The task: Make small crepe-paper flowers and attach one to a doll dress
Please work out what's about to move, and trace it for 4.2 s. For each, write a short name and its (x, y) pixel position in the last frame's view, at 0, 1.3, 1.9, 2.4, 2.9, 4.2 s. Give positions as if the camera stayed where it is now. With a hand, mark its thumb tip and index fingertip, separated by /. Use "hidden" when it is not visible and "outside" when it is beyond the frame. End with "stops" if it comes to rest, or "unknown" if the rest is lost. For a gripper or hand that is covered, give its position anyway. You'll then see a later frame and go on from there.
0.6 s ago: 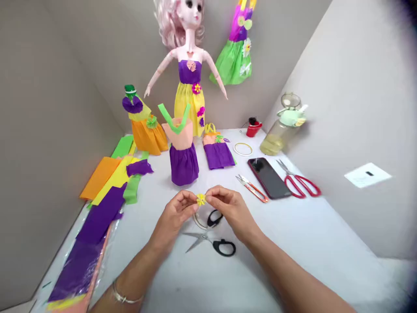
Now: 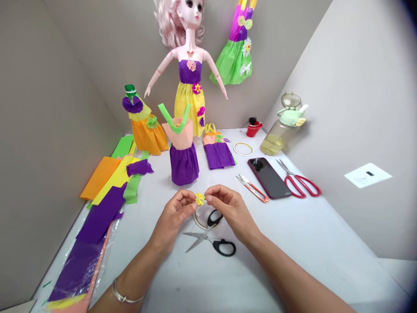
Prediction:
small yellow crepe-paper flower: (200, 199) (199, 203) (203, 207) (201, 203) (202, 204) (201, 215)
left hand: (198, 202)/(195, 200) (196, 204)/(195, 207) (201, 208)/(199, 210) (197, 203)/(195, 201) (197, 203)/(196, 205) (191, 199)/(191, 202)
right hand: (207, 196)/(206, 198) (207, 205)/(205, 208) (210, 210)/(209, 213) (209, 205)/(206, 209) (210, 202)/(207, 206) (207, 214)/(205, 217)

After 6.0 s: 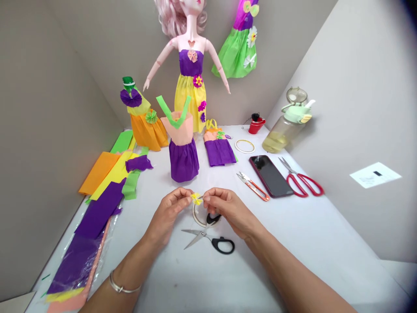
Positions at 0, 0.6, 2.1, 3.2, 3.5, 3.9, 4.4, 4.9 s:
small yellow crepe-paper flower: (196, 199) (198, 198) (199, 202) (177, 197) (178, 210) (178, 210) (178, 210) hidden
left hand: (192, 197)/(191, 201) (194, 198)/(196, 198) (197, 202)/(201, 201) (168, 199)/(174, 200) (170, 218)/(174, 216) (161, 211)/(164, 210) (174, 188)/(156, 201) (191, 218)/(188, 219)
right hand: (204, 199)/(204, 203) (204, 202)/(203, 204) (205, 205)/(204, 208) (205, 195)/(205, 200) (209, 199)/(201, 194) (217, 202)/(209, 199) (213, 229)/(211, 237) (213, 225)/(210, 227)

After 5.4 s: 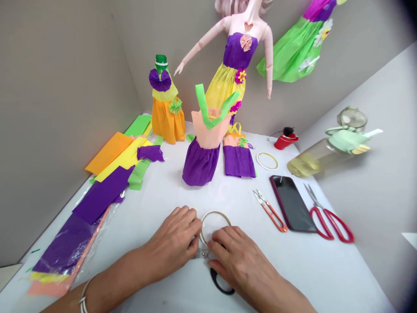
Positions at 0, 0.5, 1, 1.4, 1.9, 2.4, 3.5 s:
small yellow crepe-paper flower: hidden hidden hidden hidden (200, 262) (173, 227) (190, 235)
thin roll of white tape: (216, 230) (224, 254) (221, 259) (226, 242) (203, 259) (180, 206) (191, 218)
black-handled scissors: (208, 256) (219, 289) (219, 308) stops
left hand: (191, 233)/(195, 238) (197, 239)/(201, 245) (200, 237)/(202, 241) (202, 242)/(199, 244) (197, 246)/(195, 248) (179, 200)/(181, 206) (191, 209)/(194, 212)
right hand: (212, 262)/(211, 255) (217, 298)/(232, 297) (213, 288)/(214, 266) (238, 248)/(229, 256) (247, 234)/(243, 223) (212, 294)/(216, 302) (199, 239)/(194, 243)

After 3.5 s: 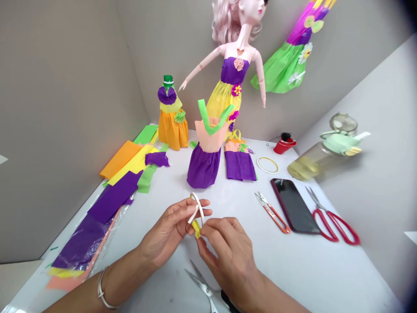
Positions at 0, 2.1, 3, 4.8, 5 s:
small yellow crepe-paper flower: (196, 229) (219, 229) stops
thin roll of white tape: (197, 211) (187, 199) (194, 204) hidden (184, 207)
black-handled scissors: (210, 293) hidden (237, 254) (242, 241) (242, 241)
left hand: (196, 206)/(199, 208) (200, 212)/(198, 216) (203, 219)/(203, 222) unknown

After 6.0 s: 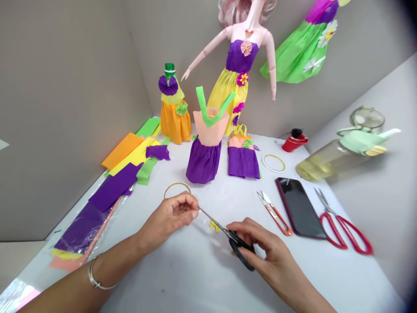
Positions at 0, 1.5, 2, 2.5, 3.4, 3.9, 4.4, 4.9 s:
small yellow crepe-paper flower: (214, 226) (214, 226) (214, 226) (214, 226) (216, 227) (214, 235) (214, 244) (212, 243)
black-handled scissors: (229, 234) (217, 268) stops
left hand: (200, 212)/(196, 213) (202, 242)/(212, 243) (202, 223)/(210, 214) (200, 225)/(209, 223) (214, 222)/(213, 220) (214, 225)/(211, 228) (207, 218)/(204, 220) (208, 224)/(207, 224)
right hand: (238, 246)/(227, 233) (230, 246)/(222, 249) (236, 236)/(234, 244) (230, 228)/(224, 203) (227, 233)/(231, 206) (224, 233)/(227, 206) (227, 237)/(216, 213) (227, 238)/(211, 215)

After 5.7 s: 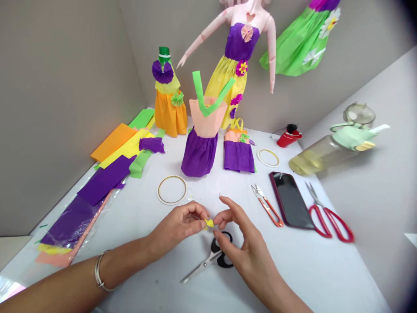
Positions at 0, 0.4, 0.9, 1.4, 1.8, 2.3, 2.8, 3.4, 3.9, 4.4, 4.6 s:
small yellow crepe-paper flower: (209, 223) (212, 226) (210, 226) (211, 231) (211, 228) (209, 220) (208, 219) (211, 226) (212, 227) (210, 233) (210, 233)
right hand: (220, 230)/(220, 201) (219, 228)/(219, 202) (220, 232)/(217, 204) (218, 233)/(215, 205) (219, 230)/(218, 204) (216, 233)/(211, 232) (218, 228)/(213, 229) (219, 226)/(220, 206) (220, 225)/(221, 205) (217, 229)/(217, 209) (217, 230)/(217, 209)

